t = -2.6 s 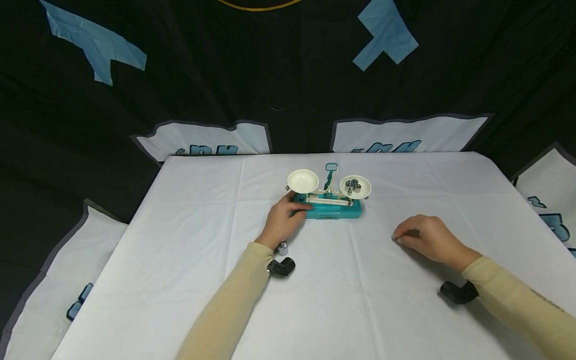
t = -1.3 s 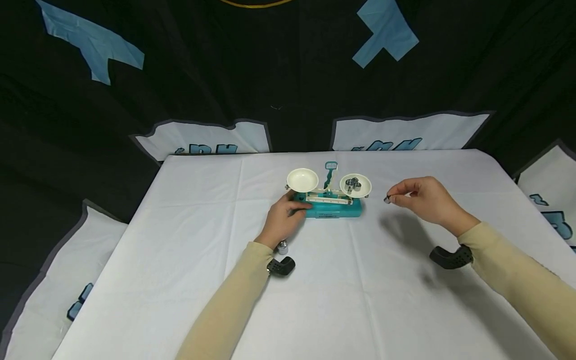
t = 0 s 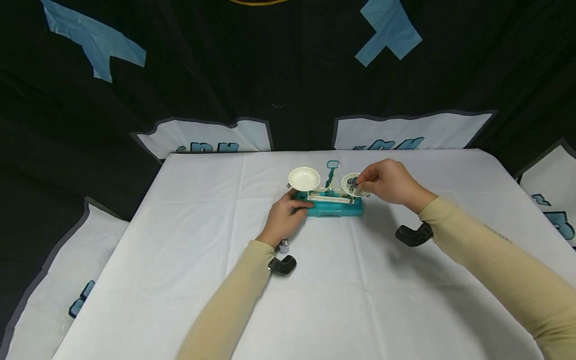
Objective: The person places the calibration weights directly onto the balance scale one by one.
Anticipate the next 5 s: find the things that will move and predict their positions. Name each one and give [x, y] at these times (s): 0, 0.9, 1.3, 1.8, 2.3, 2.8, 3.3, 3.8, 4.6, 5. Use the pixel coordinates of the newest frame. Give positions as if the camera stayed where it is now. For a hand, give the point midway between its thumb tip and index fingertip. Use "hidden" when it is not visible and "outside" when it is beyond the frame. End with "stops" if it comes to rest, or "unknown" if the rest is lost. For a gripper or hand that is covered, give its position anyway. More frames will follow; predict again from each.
right hand: [351, 186] [351, 187] [350, 186] [370, 176] [390, 176] [390, 177] [376, 189] [356, 206] [344, 209] [343, 209]

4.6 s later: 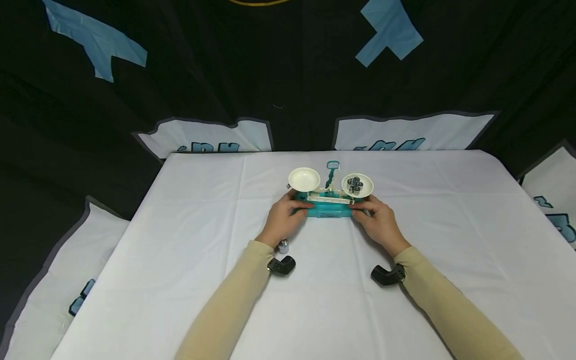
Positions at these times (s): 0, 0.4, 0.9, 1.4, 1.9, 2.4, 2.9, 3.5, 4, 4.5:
left hand: [303, 208] [302, 208] [301, 207] [295, 205] [276, 212] [247, 235] [248, 238] [251, 240] stops

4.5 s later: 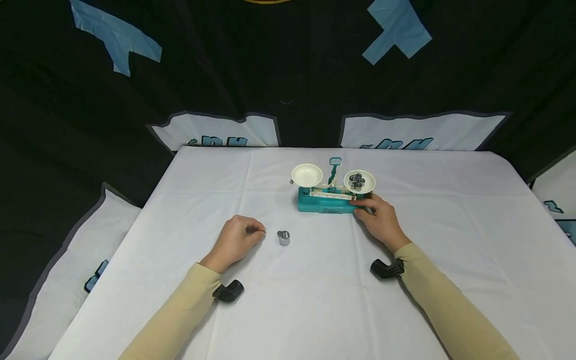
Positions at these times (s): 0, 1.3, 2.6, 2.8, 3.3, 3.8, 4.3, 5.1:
small steel calibration weight: [264, 235] [278, 182] [314, 176] stops
left hand: [258, 232] [271, 179] [306, 172] [306, 172] [300, 164] [276, 161] [270, 194] [281, 234]

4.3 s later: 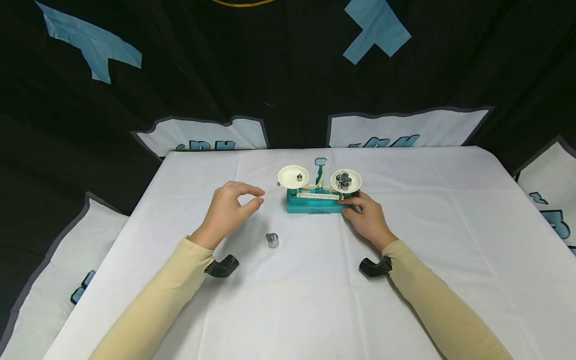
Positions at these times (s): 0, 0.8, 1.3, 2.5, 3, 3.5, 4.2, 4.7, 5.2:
large steel calibration weight: [274, 240] [273, 241] [273, 241] [273, 239] [270, 214] [282, 178] [289, 173] stops
left hand: [256, 197] [269, 236] [269, 237] [268, 234] [264, 208] [275, 172] [283, 166] stops

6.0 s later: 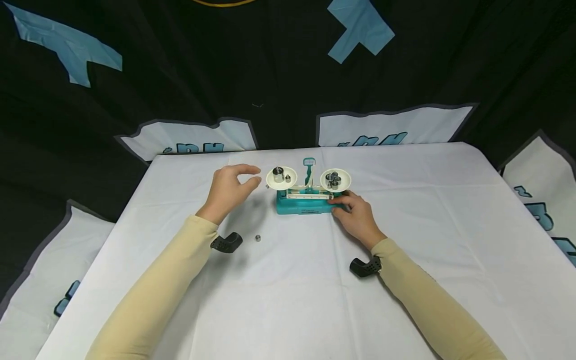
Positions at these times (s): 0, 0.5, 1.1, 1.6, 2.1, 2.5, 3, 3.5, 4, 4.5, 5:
small steel calibration weight: [257, 238] [257, 238] [257, 238] [258, 237] [259, 239] [259, 239] [260, 240] [263, 242] [265, 192] [273, 179] [275, 185]
left hand: [253, 174] [248, 186] [251, 218] [252, 237] [252, 238] [252, 239] [253, 240] [254, 235] [257, 190] [264, 177] [267, 179]

